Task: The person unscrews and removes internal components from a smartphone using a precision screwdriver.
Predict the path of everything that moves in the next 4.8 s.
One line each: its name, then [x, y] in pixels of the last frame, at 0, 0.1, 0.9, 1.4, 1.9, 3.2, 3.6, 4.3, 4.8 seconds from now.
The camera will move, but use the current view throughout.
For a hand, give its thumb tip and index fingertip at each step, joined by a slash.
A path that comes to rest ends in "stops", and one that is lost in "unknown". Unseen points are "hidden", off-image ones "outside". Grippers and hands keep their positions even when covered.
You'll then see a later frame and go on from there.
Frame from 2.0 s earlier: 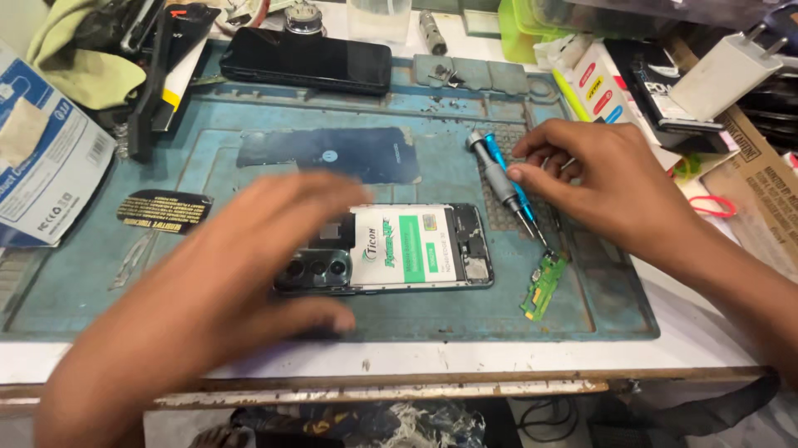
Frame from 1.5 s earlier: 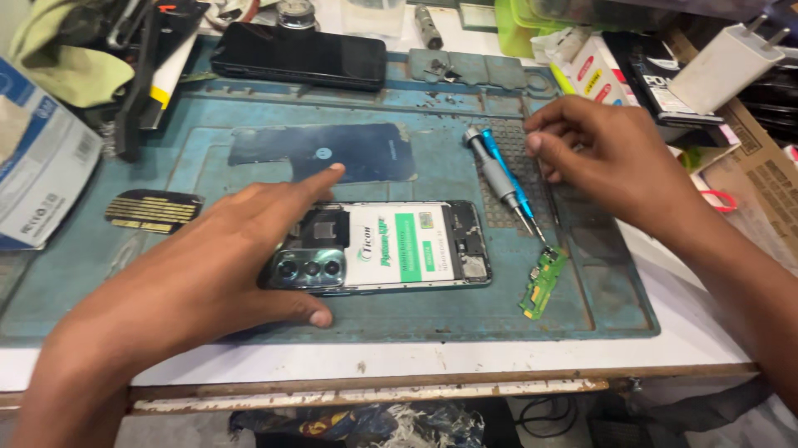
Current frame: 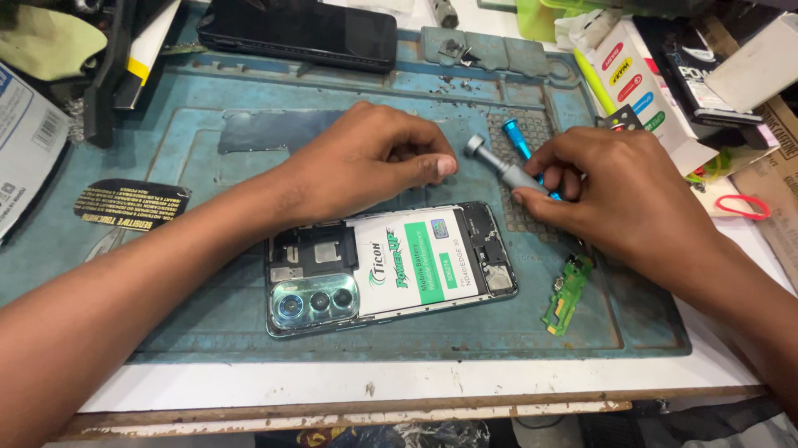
gray precision screwdriver: [517, 178] [520, 176] [564, 135] [558, 142] [537, 138] [538, 152] [529, 142] stops
left hand: [450, 165]/[444, 166] [452, 169]/[445, 170] [446, 200]/[452, 189] [443, 202]/[451, 192] [505, 195]/[529, 170] [518, 202]/[519, 186] [520, 185]/[536, 171] [513, 194]/[526, 171] [513, 177]/[550, 136]
right hand: [527, 201]/[539, 174] [533, 195]/[540, 175] [545, 166]/[542, 122] [538, 176]/[533, 128] [533, 182]/[521, 134] [530, 151]/[524, 45] [531, 138]/[555, 72] [521, 160]/outside [532, 160]/outside

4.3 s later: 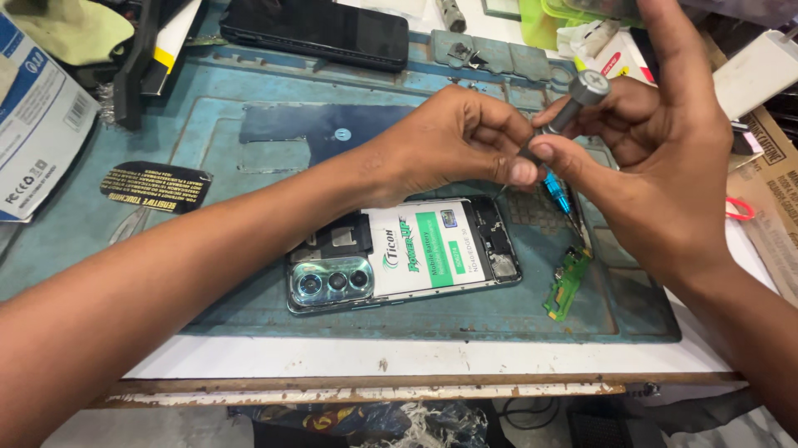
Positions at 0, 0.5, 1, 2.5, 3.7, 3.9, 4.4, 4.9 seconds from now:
left hand: [529, 182]/[540, 162] [532, 163]/[565, 129] [538, 176]/[542, 168] [527, 175]/[550, 162] [530, 181]/[534, 160] [532, 181]/[549, 158] [533, 179]/[547, 170] [533, 184]/[534, 161]
right hand: [539, 149]/outside [550, 150]/outside [544, 149]/[547, 113] [539, 144]/[552, 86] [546, 158]/[547, 114] [556, 150]/[560, 96] [542, 147]/[572, 79] [546, 152]/[556, 109]

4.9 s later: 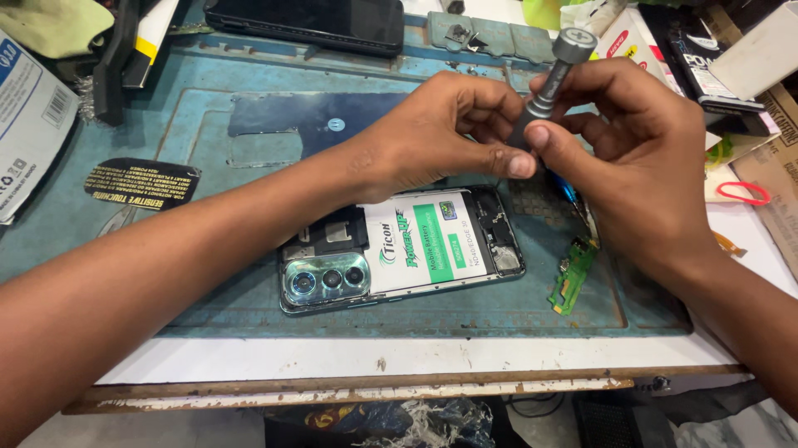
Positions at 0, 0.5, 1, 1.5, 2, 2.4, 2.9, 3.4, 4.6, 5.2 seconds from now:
gray precision screwdriver: [537, 109] [546, 110] [554, 106] [568, 101] [569, 106] [578, 128] [588, 142] [588, 201] [628, 157] [639, 151]
left hand: [528, 171]/[531, 147] [523, 173]/[534, 136] [515, 169]/[529, 129] [513, 145]/[531, 128] [508, 143]/[529, 129] [503, 147]/[526, 131] [503, 148]/[522, 135] [512, 194]/[525, 181] [540, 260]/[506, 229] [556, 191]/[532, 198]
right hand: [542, 137]/[551, 92] [546, 135]/[550, 92] [553, 127]/[560, 92] [561, 120]/[570, 83] [562, 117]/[569, 82] [573, 140]/[576, 108] [583, 153]/[584, 124] [571, 225]/[583, 179] [617, 171]/[629, 125] [628, 168]/[643, 123]

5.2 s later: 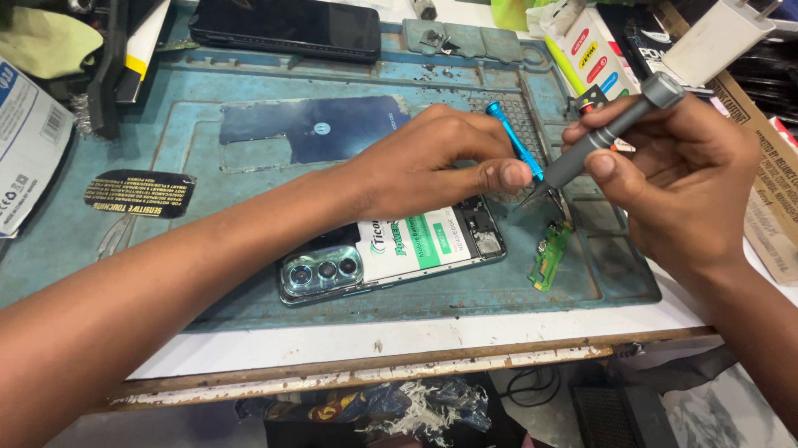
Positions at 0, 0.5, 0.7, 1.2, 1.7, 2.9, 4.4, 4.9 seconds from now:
gray precision screwdriver: [596, 141] [574, 160] [546, 164] [542, 161] [529, 161] [537, 125] [522, 130] [512, 138]
left hand: [524, 180]/[507, 190] [514, 158]/[485, 167] [504, 139]/[498, 166] [488, 112]/[490, 163] [470, 83]/[518, 146] [454, 207]/[470, 180] [447, 176]/[475, 128] [476, 173]/[503, 142]
right hand: [587, 157]/[598, 116] [578, 181]/[576, 144] [546, 180]/[546, 142] [539, 181]/[538, 139] [527, 182]/[524, 137] [536, 141]/[533, 107] [520, 148]/[516, 110] [509, 159]/[508, 121]

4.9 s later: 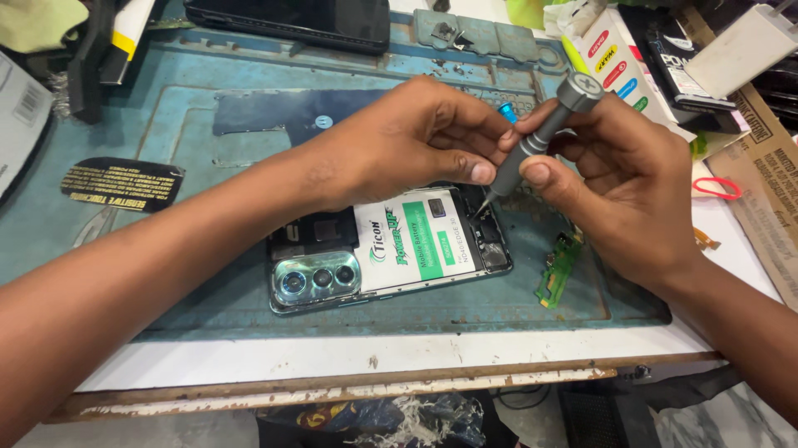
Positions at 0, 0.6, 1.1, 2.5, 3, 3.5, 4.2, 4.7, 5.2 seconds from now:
left hand: [490, 180]/[520, 148] [490, 186]/[521, 159] [493, 188]/[522, 161] [491, 185]/[518, 157] [492, 192]/[521, 155] [507, 198]/[529, 172] [507, 184]/[539, 148] [517, 207]/[495, 162] [507, 179]/[496, 158]
right hand: [528, 169]/[530, 127] [534, 167]/[534, 126] [536, 169]/[536, 128] [538, 170]/[538, 129] [528, 176]/[525, 128] [541, 153]/[565, 66] [549, 150]/[548, 34] [523, 171]/[564, 67] [541, 164]/[530, 114]

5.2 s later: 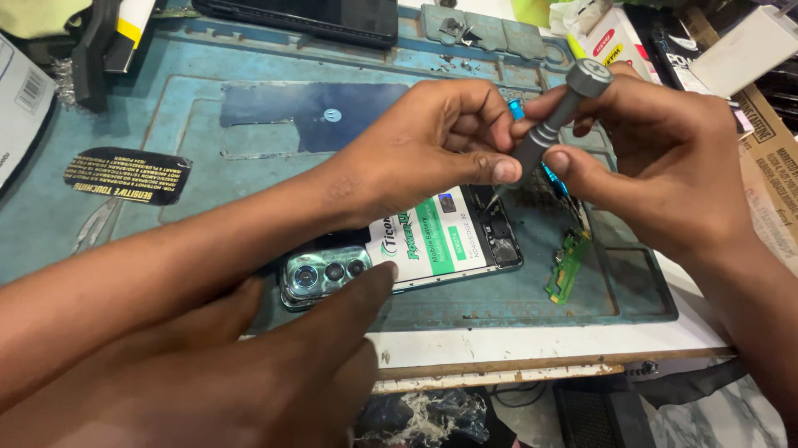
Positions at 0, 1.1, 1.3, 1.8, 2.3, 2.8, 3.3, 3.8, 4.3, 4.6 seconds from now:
left hand: [517, 173]/[505, 153] [504, 165]/[533, 99] [510, 171]/[539, 100] [512, 172]/[544, 89] [519, 194]/[545, 113] [520, 185]/[536, 109] [513, 180]/[526, 166] [515, 182]/[518, 162] [508, 179]/[526, 148] [511, 194]/[509, 167]
right hand: [551, 159]/[541, 109] [531, 159]/[563, 49] [525, 166]/[564, 51] [528, 157]/[561, 48] [521, 156]/[566, 47] [521, 157]/[565, 49] [527, 153]/[600, 21] [528, 156]/[532, 113] [547, 160]/[539, 114] [532, 167]/[541, 98]

